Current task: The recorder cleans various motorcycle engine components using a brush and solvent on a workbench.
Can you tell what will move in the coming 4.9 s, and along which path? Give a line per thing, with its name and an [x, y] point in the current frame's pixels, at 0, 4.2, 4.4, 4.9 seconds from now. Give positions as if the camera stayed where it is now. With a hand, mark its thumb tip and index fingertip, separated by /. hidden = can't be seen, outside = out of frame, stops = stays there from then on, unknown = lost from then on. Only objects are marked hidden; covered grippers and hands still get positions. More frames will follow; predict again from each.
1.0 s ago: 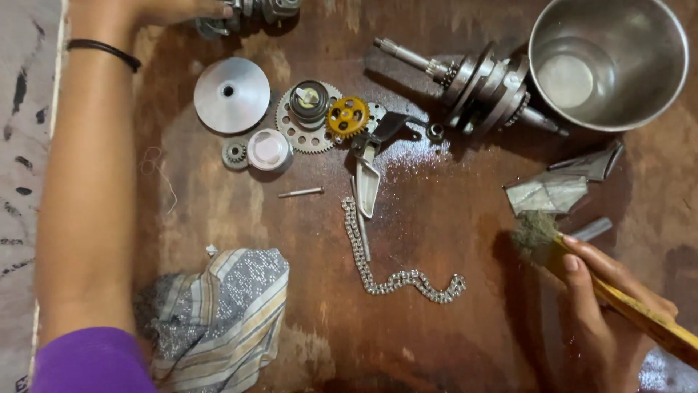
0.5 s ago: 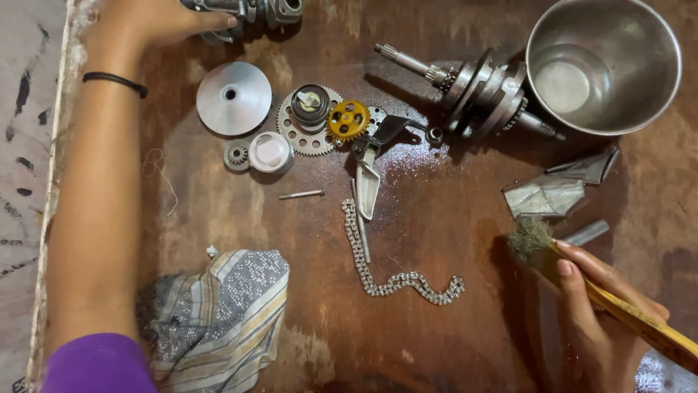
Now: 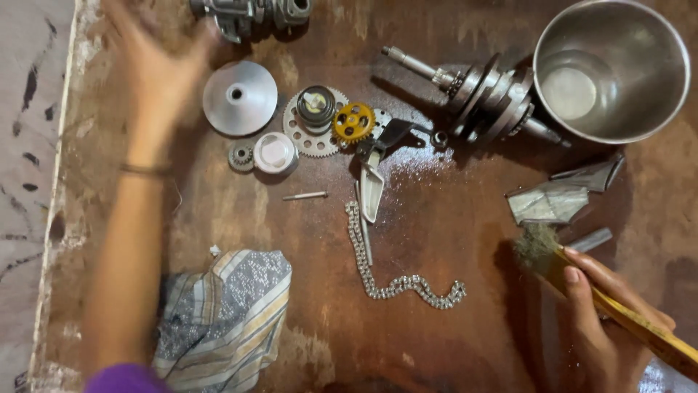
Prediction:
yellow paintbrush with red tip: [605, 297] [513, 227] [505, 239] [506, 249]
round silver pulley disc: [240, 98] [240, 98] [240, 98] [433, 225]
left hand: [227, 53]/[161, 10] outside [465, 348]/[483, 331] [420, 306]/[417, 261]
right hand: [571, 267]/[571, 258] [457, 229]/[459, 214] [455, 236]/[458, 220] [460, 231]/[457, 227]

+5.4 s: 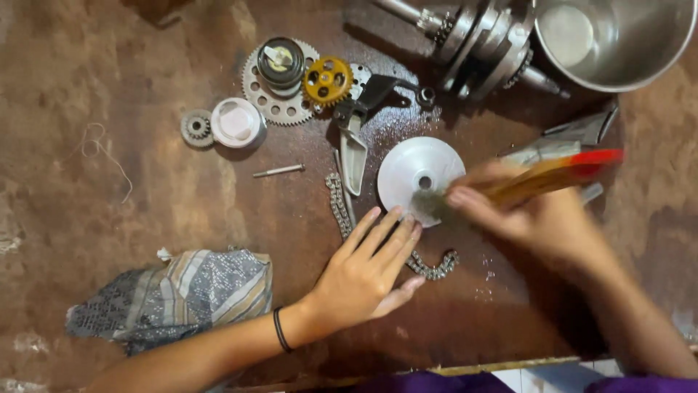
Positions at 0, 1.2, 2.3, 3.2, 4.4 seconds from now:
yellow paintbrush with red tip: [518, 186] [432, 145] [411, 174] [421, 144] [500, 166]
left hand: [419, 284]/[412, 231] [432, 303]/[424, 230] [433, 307]/[420, 228] [434, 303]/[417, 223] [433, 297]/[417, 223]
right hand: [459, 190]/[457, 179] [411, 168]/[418, 158] [406, 169]/[406, 157] [402, 168]/[414, 159] [493, 188]/[477, 159]

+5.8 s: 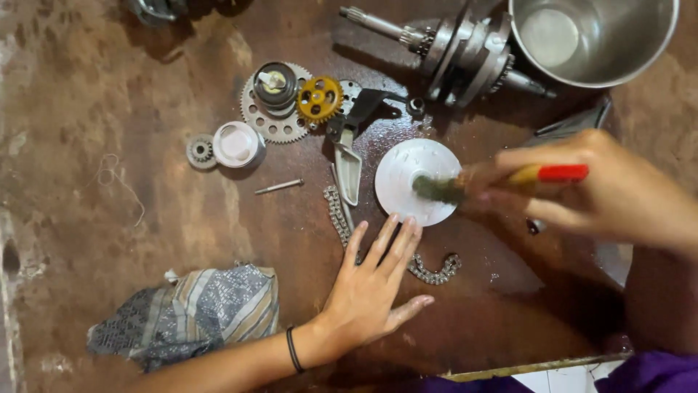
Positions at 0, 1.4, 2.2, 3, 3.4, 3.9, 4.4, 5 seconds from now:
yellow paintbrush with red tip: [499, 180] [489, 165] [434, 174] [412, 242] [411, 217] [406, 239] [394, 274] [393, 269]
left hand: [430, 302]/[413, 230] [430, 304]/[412, 232] [430, 307]/[412, 237] [423, 310]/[409, 251] [426, 307]/[407, 260] [421, 307]/[415, 262] [419, 307]/[418, 258] [423, 305]/[418, 250]
right hand: [505, 219]/[466, 192] [477, 207]/[448, 165] [437, 201]/[419, 178] [427, 243]/[406, 225] [425, 237]/[404, 226] [422, 250]/[403, 238] [418, 269]/[400, 260] [411, 264]/[399, 251]

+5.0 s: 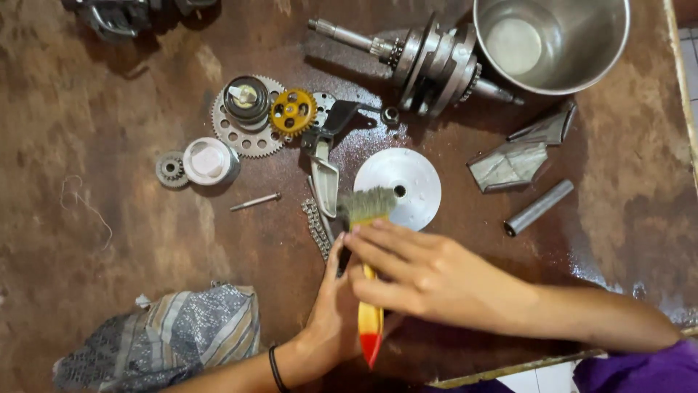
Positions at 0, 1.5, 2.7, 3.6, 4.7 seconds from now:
yellow paintbrush with red tip: [370, 275] [432, 196] [442, 182] [447, 195] [437, 198]
round silver pulley disc: [397, 190] [374, 199] stops
left hand: [405, 309]/[398, 254] [407, 310]/[390, 240] [411, 332]/[416, 267] stops
right hand: [388, 269]/[374, 256] [407, 207]/[397, 201] [423, 203]/[404, 178] [422, 202]/[413, 191] [417, 208]/[403, 196]

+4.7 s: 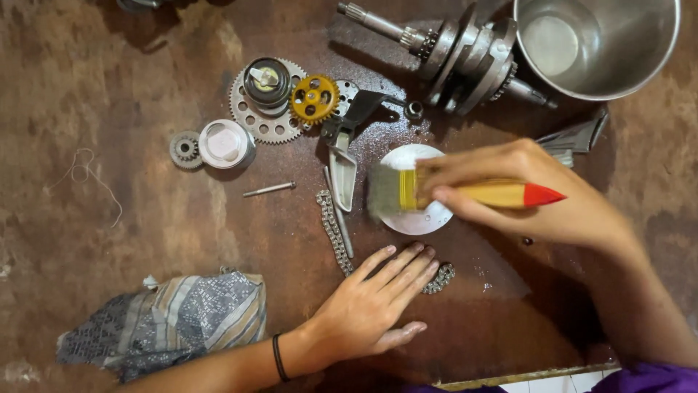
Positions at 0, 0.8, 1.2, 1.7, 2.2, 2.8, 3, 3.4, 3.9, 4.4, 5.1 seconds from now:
yellow paintbrush with red tip: [467, 192] [454, 204] [448, 194] [481, 199] [500, 207] [507, 184] [507, 211] [518, 211] [504, 200] [511, 189] [504, 183]
round silver pulley disc: [413, 189] [413, 189] [413, 189] [413, 189] [413, 189] [413, 189] [413, 189] [413, 189] [420, 181] [426, 177] [424, 177]
left hand: [424, 326]/[432, 261] [423, 325]/[432, 261] [424, 326]/[432, 260] [424, 326]/[432, 262] [423, 326]/[431, 261] [424, 326]/[432, 262] [425, 325]/[432, 259] [426, 315]/[423, 244] [418, 281]/[402, 209] stops
right hand: [446, 201]/[430, 188] [427, 206]/[413, 188] [435, 202]/[419, 185] [457, 199]/[444, 185] [473, 207]/[461, 185] [480, 204]/[474, 181] [484, 219]/[473, 197] [480, 232]/[456, 195] [473, 209]/[472, 190] [486, 204]/[483, 177] [449, 187]/[443, 161]

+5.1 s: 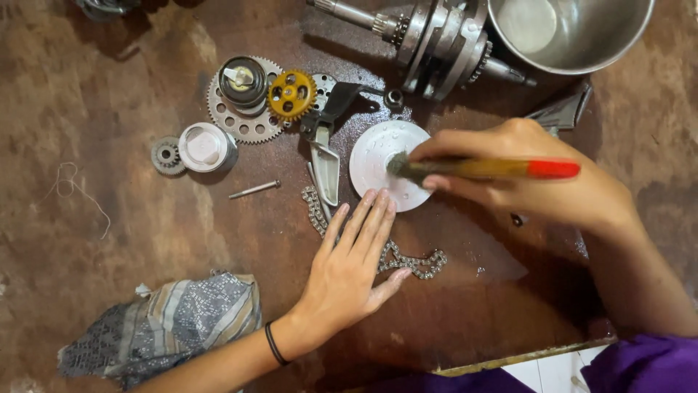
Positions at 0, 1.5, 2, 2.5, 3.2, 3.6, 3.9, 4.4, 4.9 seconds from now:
yellow paintbrush with red tip: [482, 168] [394, 208] [395, 198] [414, 171] [411, 178] [429, 138] [411, 163] [428, 129] [431, 104]
left hand: [407, 272]/[387, 203] [406, 271]/[393, 223] [403, 276]/[393, 222] [407, 275]/[396, 214] stops
right hand: [428, 176]/[421, 149] [396, 184]/[367, 164] [394, 181]/[368, 161] [419, 176]/[393, 149] [419, 177]/[382, 158] [405, 175]/[391, 154] [397, 179]/[381, 157] [400, 151]/[408, 130] [396, 123]/[409, 102]

